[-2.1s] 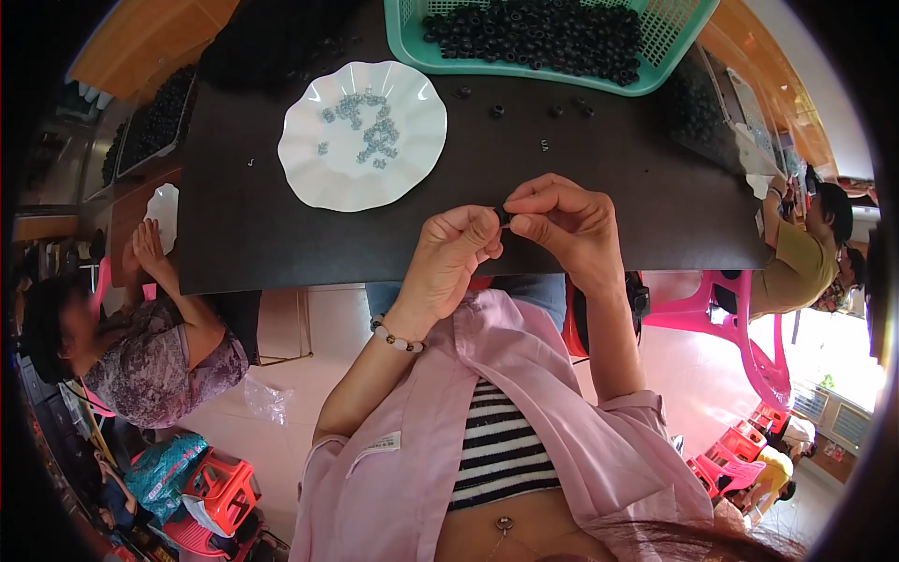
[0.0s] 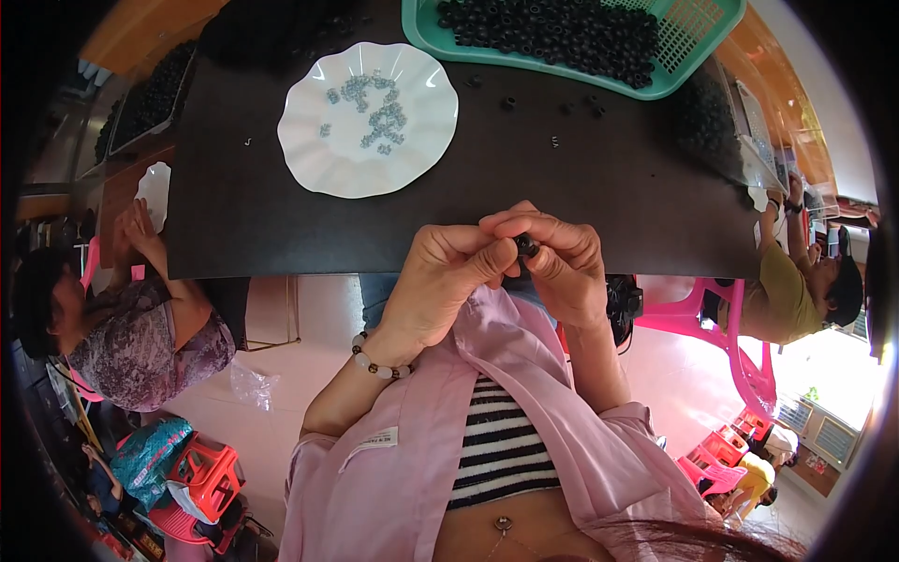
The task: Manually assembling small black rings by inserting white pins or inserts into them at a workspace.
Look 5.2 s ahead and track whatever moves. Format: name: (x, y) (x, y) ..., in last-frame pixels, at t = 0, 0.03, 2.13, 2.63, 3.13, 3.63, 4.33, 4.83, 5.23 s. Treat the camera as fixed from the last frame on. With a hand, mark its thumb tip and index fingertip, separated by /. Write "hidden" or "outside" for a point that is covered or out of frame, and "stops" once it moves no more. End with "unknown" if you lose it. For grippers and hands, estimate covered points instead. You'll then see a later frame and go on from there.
small black ring: (598, 111) (598, 111) (598, 111) (598, 111) (593, 111) (585, 145) (521, 203) (496, 191) (501, 191)
tiny silver spring: (553, 142) (553, 142) (553, 142) (553, 142) (553, 142) (553, 142) (553, 142) (542, 157) (532, 171)
left hand: (505, 246)/(520, 256) (505, 246)/(521, 256) (485, 202)/(495, 195) (487, 204)/(499, 198) (489, 204)/(500, 197) (491, 196)/(507, 192) (500, 197)/(516, 207) (476, 182)/(499, 195) unknown
right hand: (538, 256)/(502, 231) (538, 255)/(502, 231) (758, 115)/(767, 104) (610, 130)/(609, 122) (598, 126)/(605, 108) (586, 153)/(582, 139) (525, 217)/(523, 195) (556, 146)/(562, 134) (543, 147)/(542, 138)

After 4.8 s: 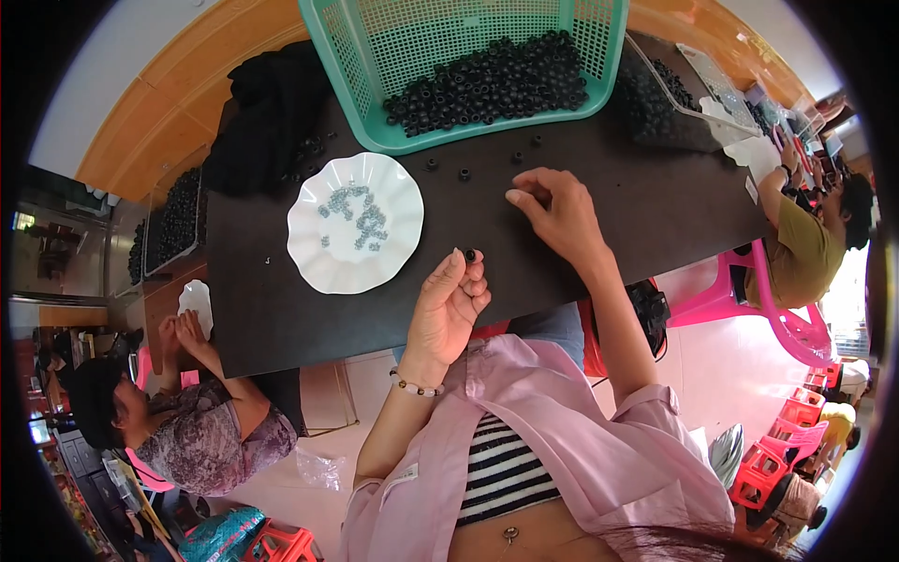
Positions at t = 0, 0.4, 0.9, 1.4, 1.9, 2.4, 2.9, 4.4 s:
small black ring: (471, 256) (473, 255) (477, 255) (479, 254) (477, 259) (455, 261) (453, 271) hidden
tiny silver spring: (504, 212) (495, 229) (481, 255) (479, 254) (467, 257) (457, 260) (455, 271) hidden
right hand: (516, 197)/(520, 183) (505, 202)/(503, 194) (488, 249)/(478, 245) (496, 251)/(478, 241) (484, 256)/(471, 255) (474, 214)/(459, 208) (431, 121)/(422, 118) outside

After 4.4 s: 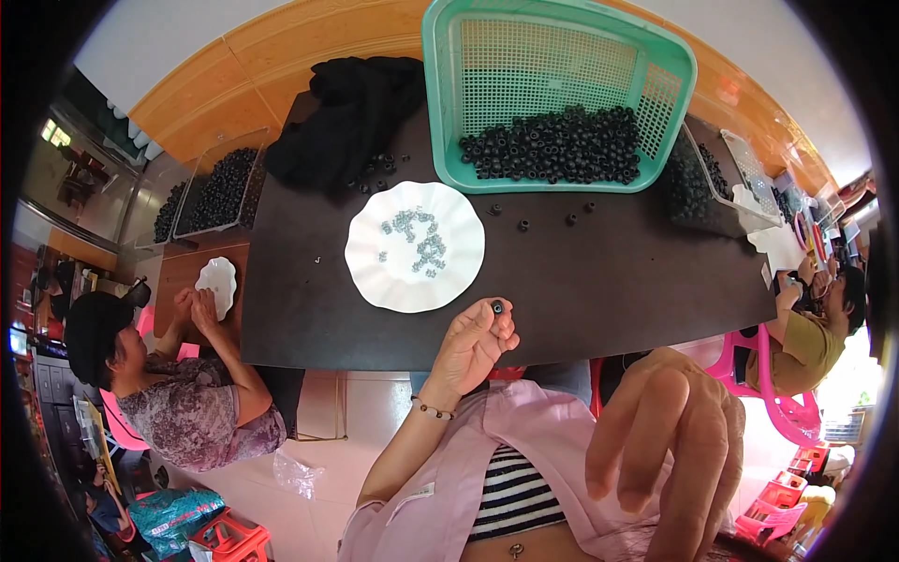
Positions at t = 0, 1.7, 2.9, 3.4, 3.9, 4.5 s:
small black insert: hidden hidden (540, 163) (546, 232) (528, 291) (522, 310)
right hand: outside (484, 162)/(483, 155) (551, 159)/(531, 156) (559, 226)/(540, 219) (534, 292)/(533, 285) (529, 316)/(529, 303)

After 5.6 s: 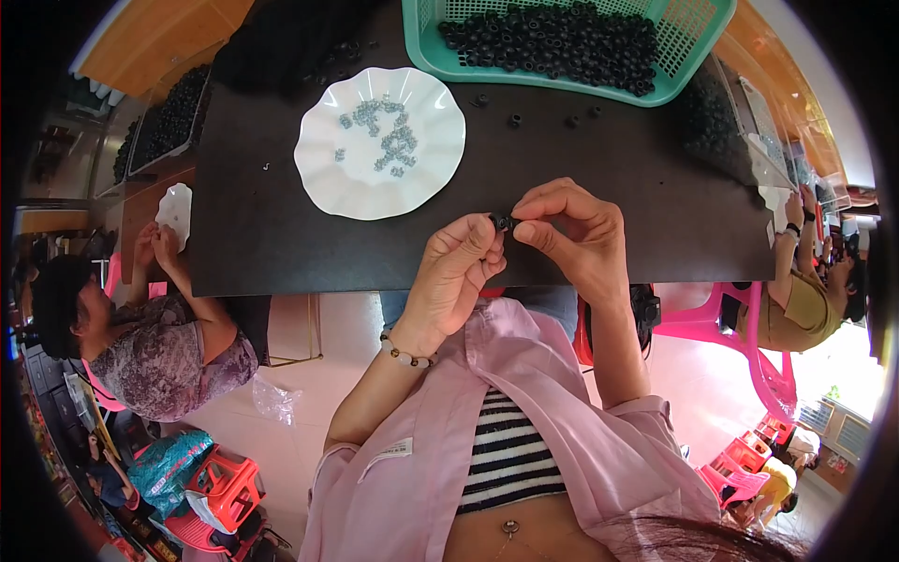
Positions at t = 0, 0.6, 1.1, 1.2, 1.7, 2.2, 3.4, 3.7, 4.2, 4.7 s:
small black ring: (496, 222) (500, 226) (513, 254) (514, 252) (518, 261) (524, 267) (530, 254) (525, 236) (603, 204) (674, 171)
small black insert: (510, 223) (510, 228) (526, 253) (526, 252) (527, 259) (531, 265) (537, 254) (528, 237) (606, 207) (676, 174)
left hand: (479, 223)/(491, 234) (483, 225)/(498, 233) (494, 251)/(509, 254) (494, 248)/(509, 256) (502, 257)/(513, 266) (512, 266)/(519, 272) (518, 253)/(522, 264) (516, 239)/(524, 255) (492, 212)/(499, 220) (487, 212)/(496, 222)
right hand: (518, 234)/(522, 216) (518, 238)/(522, 221) (525, 275)/(494, 238) (526, 276)/(498, 241) (516, 282)/(504, 246) (515, 285)/(506, 254) (528, 275)/(512, 233) (525, 247)/(520, 223) (598, 213)/(596, 190) (670, 178)/(675, 154)

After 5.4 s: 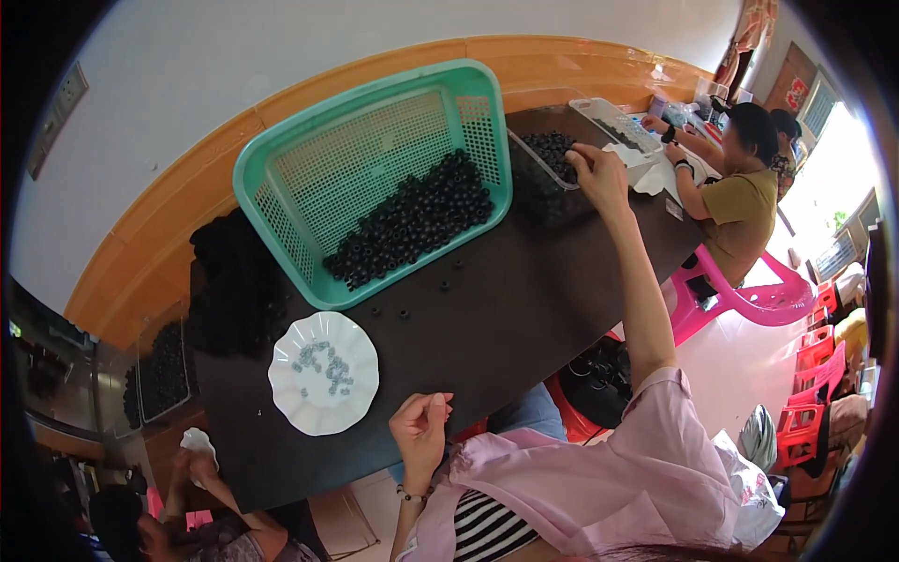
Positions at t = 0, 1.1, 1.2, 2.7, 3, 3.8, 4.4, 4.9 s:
small black ring: (458, 266) (461, 264) (461, 265) (436, 388) (439, 389) (430, 392) (432, 391) (411, 387)
left hand: (437, 395)/(446, 398) (447, 397)/(455, 400) (447, 397)/(455, 401) (424, 389)/(443, 386) (418, 386)/(440, 385) (413, 387)/(444, 388) (420, 392)/(434, 400) (402, 390)/(417, 387)
right hand: (568, 158)/(575, 151) (469, 267)/(461, 255) (469, 267)/(460, 256) (445, 398)/(438, 375) (446, 403)/(441, 380) (445, 403)/(432, 382) (443, 392)/(434, 385) (391, 302)/(383, 297)

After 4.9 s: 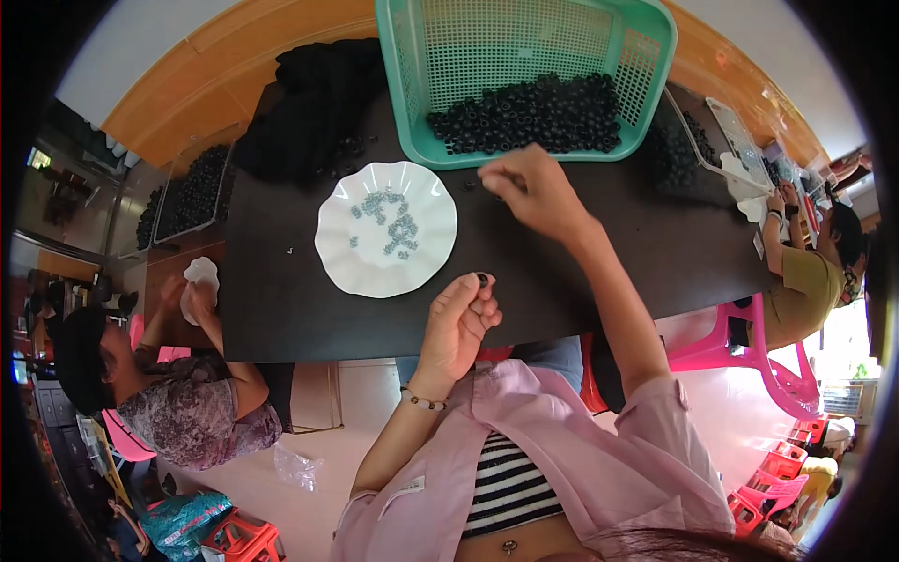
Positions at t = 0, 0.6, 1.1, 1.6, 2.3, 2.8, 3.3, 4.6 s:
small black ring: (483, 278) (484, 293) (485, 291) (486, 291) (482, 290) (482, 289) (486, 279) (475, 297)
left hand: (470, 278)/(487, 281) (470, 288)/(489, 302) (470, 288)/(493, 293) (468, 287)/(490, 302) (466, 287)/(486, 302) (466, 287)/(485, 301) (471, 277)/(493, 284) (461, 296)/(485, 298)
right hand: (494, 182)/(486, 174) (475, 132)/(461, 128) (479, 131)/(468, 129) (466, 129)/(466, 127) (465, 127)/(467, 116) (464, 125)/(469, 117) (516, 184)/(507, 191) (518, 258)/(514, 243)

